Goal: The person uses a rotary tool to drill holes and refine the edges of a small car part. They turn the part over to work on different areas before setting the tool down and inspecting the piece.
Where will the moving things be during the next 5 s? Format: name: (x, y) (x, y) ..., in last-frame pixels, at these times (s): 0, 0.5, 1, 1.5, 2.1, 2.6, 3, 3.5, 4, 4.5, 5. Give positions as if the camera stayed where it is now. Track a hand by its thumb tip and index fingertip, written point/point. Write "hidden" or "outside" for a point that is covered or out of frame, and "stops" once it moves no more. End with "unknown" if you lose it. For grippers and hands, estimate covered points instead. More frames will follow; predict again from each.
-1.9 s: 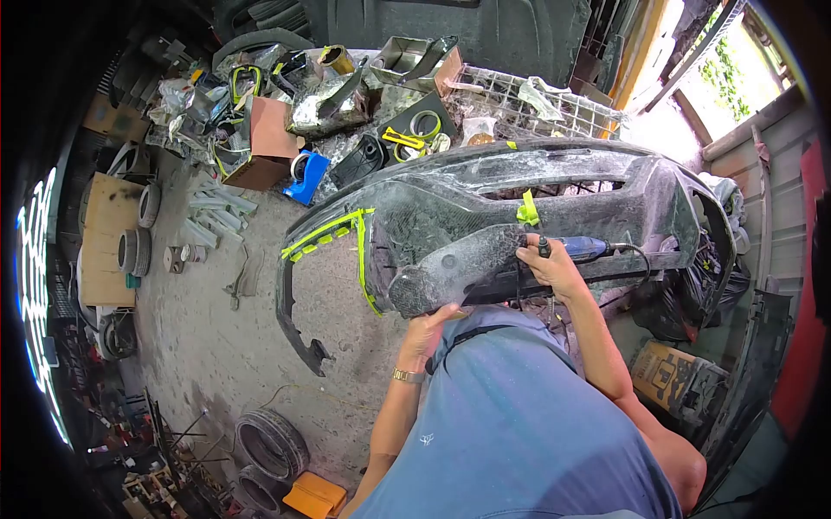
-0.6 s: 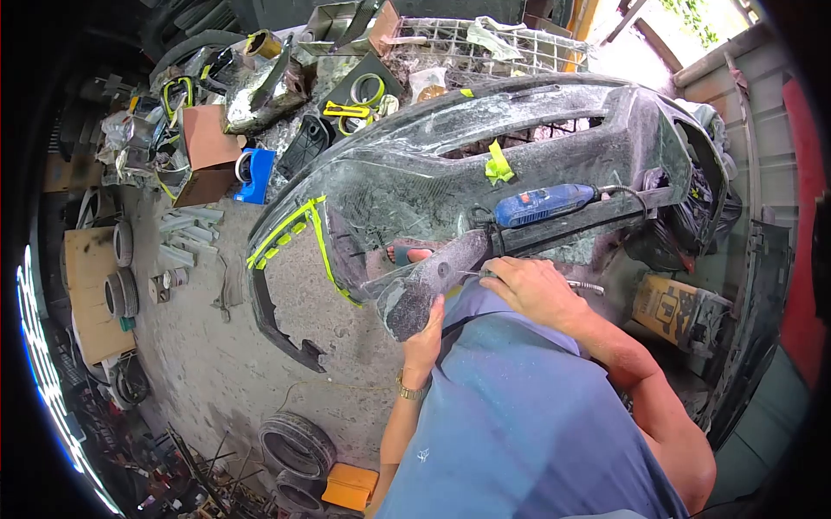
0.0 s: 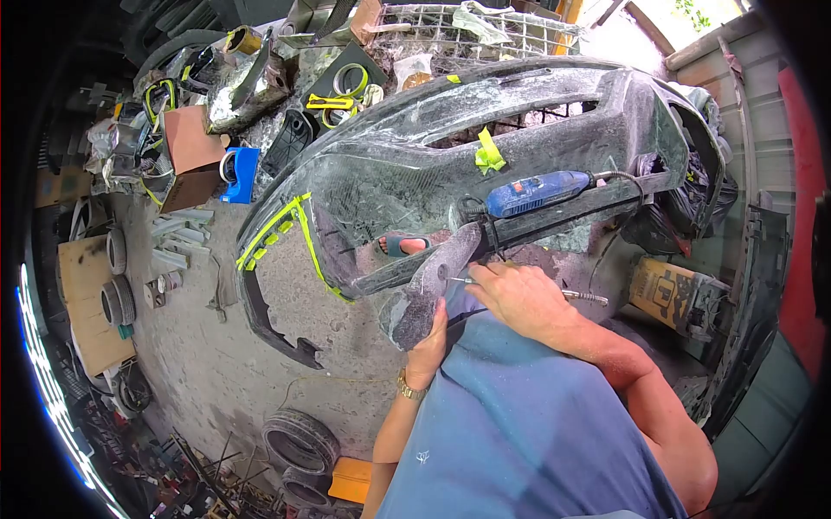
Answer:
dusty carbon-fiber car part with round recesses: (428, 285) (431, 285) (428, 283) (428, 283) (428, 283) (430, 282) (430, 282) (426, 273) (430, 254) (409, 266) (414, 276)
rotary tool flex-shaft handpiece: (513, 287) (515, 288) (511, 281) (508, 291) (508, 286) (508, 290) (508, 280) (522, 252) (527, 209) (529, 221) (522, 247)
left hand: (440, 314)/(443, 298) (441, 314)/(446, 298) (439, 312)/(442, 296) (441, 312)/(442, 297) (442, 311)/(443, 296) (442, 311)/(442, 298) (442, 312)/(443, 297) (430, 299)/(419, 281) (352, 281)/(384, 248) (339, 274)/(354, 253) (394, 222)/(405, 224)
right hand: (474, 293)/(481, 276) (475, 292)/(485, 277) (474, 286)/(481, 275) (472, 292)/(478, 278) (473, 288)/(479, 275) (473, 290)/(477, 274) (473, 284)/(476, 270) (489, 247)/(490, 232) (491, 208)/(492, 198) (510, 228)/(517, 210) (479, 265)/(480, 243)

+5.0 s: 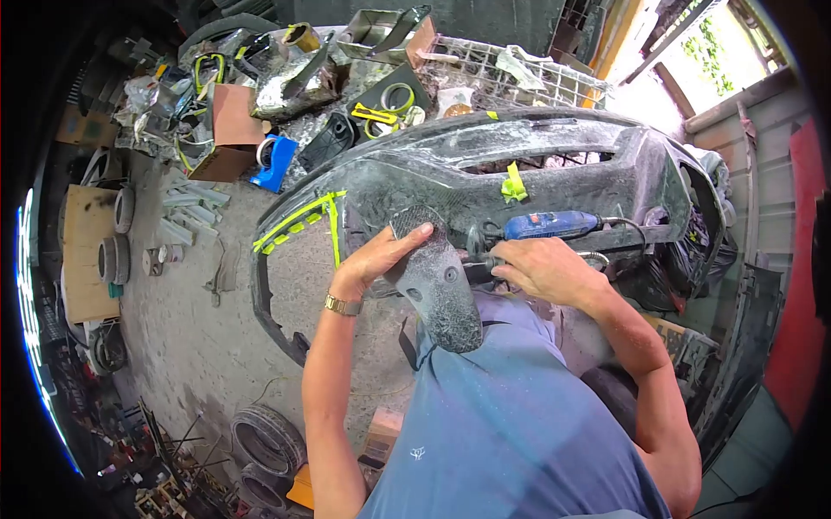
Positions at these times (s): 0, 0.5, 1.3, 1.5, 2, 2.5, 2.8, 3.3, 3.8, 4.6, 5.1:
dusty carbon-fiber car part with round recesses: (435, 279) (450, 280) stops
left hand: (428, 226)/(433, 232) (467, 224)/(443, 241) (469, 226)/(443, 240) (470, 227)/(443, 240) (471, 226)/(444, 242) (471, 225)/(449, 246) (469, 227)/(445, 250) (468, 223)/(450, 250) (467, 223)/(452, 249) stops
right hand: (497, 274)/(499, 256) (504, 279)/(513, 268) (500, 275)/(510, 264) (501, 276)/(508, 265) (499, 281)/(509, 272) (500, 284)/(510, 274) (500, 282)/(509, 272) (498, 280)/(508, 271) (497, 281)/(506, 270) (509, 283)/(506, 275) (500, 277)/(508, 267)

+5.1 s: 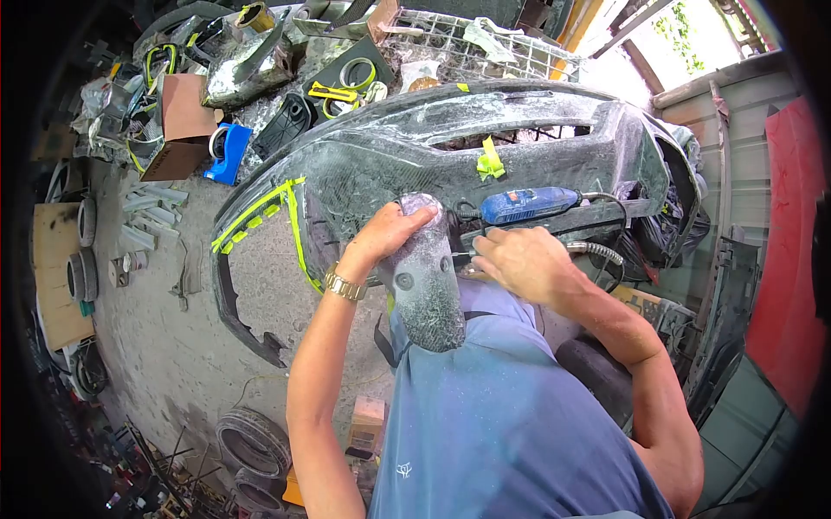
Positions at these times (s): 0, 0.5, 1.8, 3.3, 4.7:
dusty carbon-fiber car part with round recesses: (426, 272) (426, 271) (425, 270) (389, 249) (388, 266)
rotary tool flex-shaft handpiece: (512, 250) (510, 259) (508, 261) (512, 240) (465, 268)
left hand: (438, 211)/(428, 230) (435, 210)/(425, 230) (438, 206)/(418, 229) (344, 220)/(351, 210) (388, 291)/(375, 276)
right hand: (483, 263)/(491, 252) (479, 274)/(487, 265) (476, 275)/(485, 260) (493, 242)/(501, 229) (433, 271)/(439, 260)

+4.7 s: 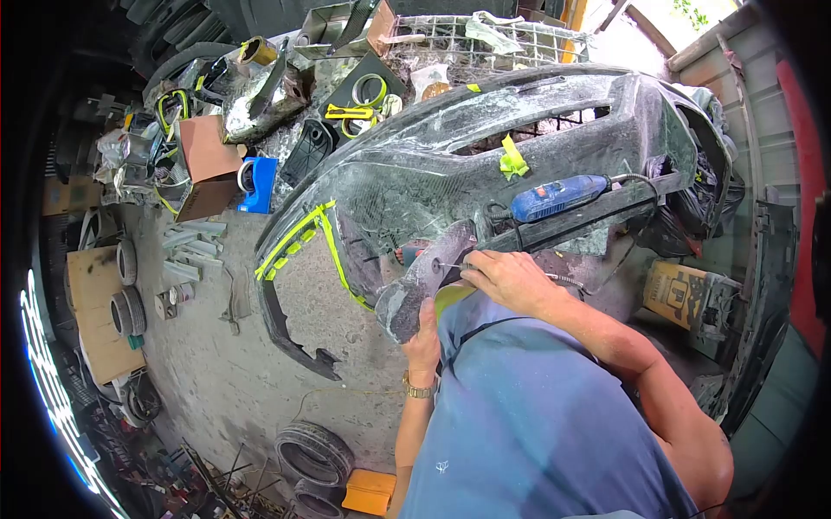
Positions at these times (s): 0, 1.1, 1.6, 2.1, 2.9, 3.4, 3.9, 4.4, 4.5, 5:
dusty carbon-fiber car part with round recesses: (425, 278) (421, 276) (421, 256) (454, 245) (419, 295) (414, 287) (443, 290) (442, 295) stops
rotary tool flex-shaft handpiece: (500, 271) (498, 248) (509, 190) (491, 133) (565, 196) (556, 225) (540, 300) (520, 294) (518, 303) (518, 310)
left hand: (428, 302)/(414, 288) (422, 302)/(407, 287) (359, 329)/(375, 271) (362, 289)/(380, 258) (354, 296)/(423, 247) (363, 299)/(410, 240) (421, 280)/(437, 272) (426, 285)/(432, 270) (426, 288)/(431, 270) (427, 294)/(430, 274)
right hand: (468, 278)/(474, 266) (466, 262)/(470, 248) (472, 201)/(470, 201) (461, 170)/(452, 163) (571, 164)/(543, 171) (553, 213)/(540, 218) (506, 317)/(507, 299) (487, 314)/(495, 298) (487, 322)/(491, 305) (488, 328)/(483, 309)

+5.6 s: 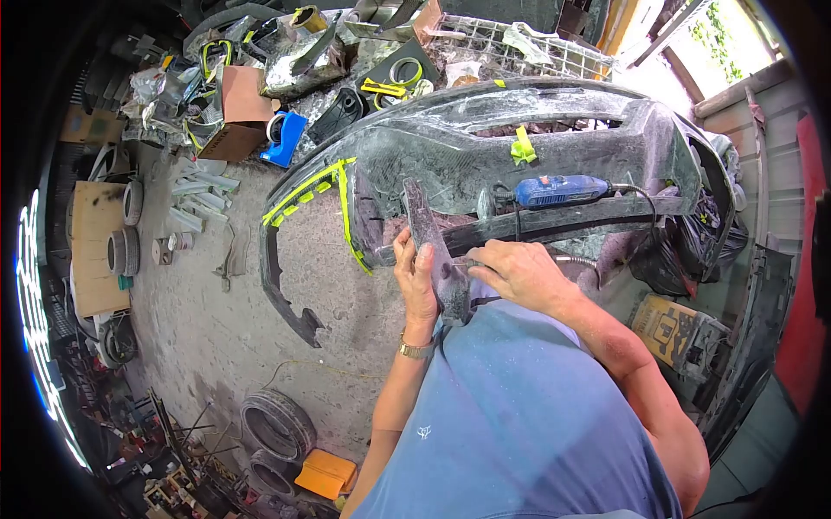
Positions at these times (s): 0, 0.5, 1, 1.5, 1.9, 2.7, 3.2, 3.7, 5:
dusty carbon-fiber car part with round recesses: (436, 256) (421, 247) (432, 239) (441, 233) (444, 226) (457, 196) (455, 201) (460, 194) (449, 213)
rotary tool flex-shaft handpiece: (506, 262) (527, 223) (513, 235) (521, 238) (521, 233) (536, 207) (542, 212) (544, 219) (531, 226)
left hand: (426, 247)/(430, 232) (384, 239)/(421, 214) (381, 236)/(416, 214) (416, 224)/(395, 210) (450, 226)/(385, 192) (505, 293)/(507, 266) (438, 246)/(437, 207) (453, 265)/(460, 218) (430, 261)/(438, 227)
right hand: (475, 275)/(474, 257) (503, 224)/(504, 218) (484, 248)/(479, 237) (491, 254)/(488, 239) (489, 248)/(487, 236) (509, 209)/(501, 197) (512, 216)/(503, 204) (510, 217)/(504, 202) (497, 227)/(492, 215)

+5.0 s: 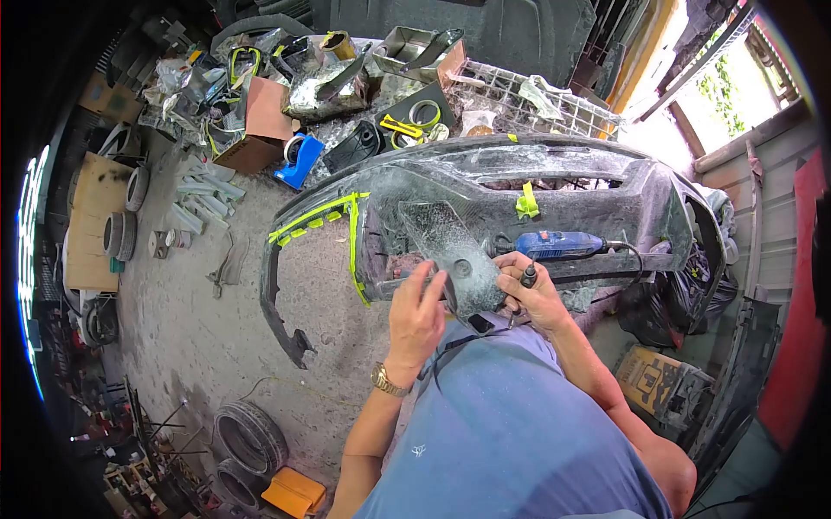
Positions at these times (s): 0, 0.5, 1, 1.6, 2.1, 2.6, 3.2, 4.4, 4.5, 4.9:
dusty carbon-fiber car part with round recesses: (454, 259) (456, 262) (463, 265) (460, 289) (462, 293) (463, 294) (457, 286) (435, 289) (437, 292) (443, 291)
rotary tool flex-shaft handpiece: (528, 279) (530, 276) (527, 259) (513, 318) (540, 287) (528, 292) (525, 284) (520, 302) (521, 309) (516, 311)
left hand: (432, 302)/(444, 272) (440, 303)/(458, 279) (436, 283)/(440, 268) (443, 296)/(447, 279) (435, 302)/(444, 287) (424, 301)/(436, 286) (446, 328)/(445, 287) (439, 314)/(436, 304) (442, 317)/(440, 304) (454, 318)/(446, 301)
right hand: (497, 277)/(493, 266) (504, 274)/(497, 264) (509, 257)/(497, 253) (497, 323)/(462, 306) (511, 285)/(506, 276) (497, 301)/(494, 290) (497, 286)/(494, 280) (501, 302)/(499, 290) (499, 306)/(502, 297) (491, 308)/(501, 303)

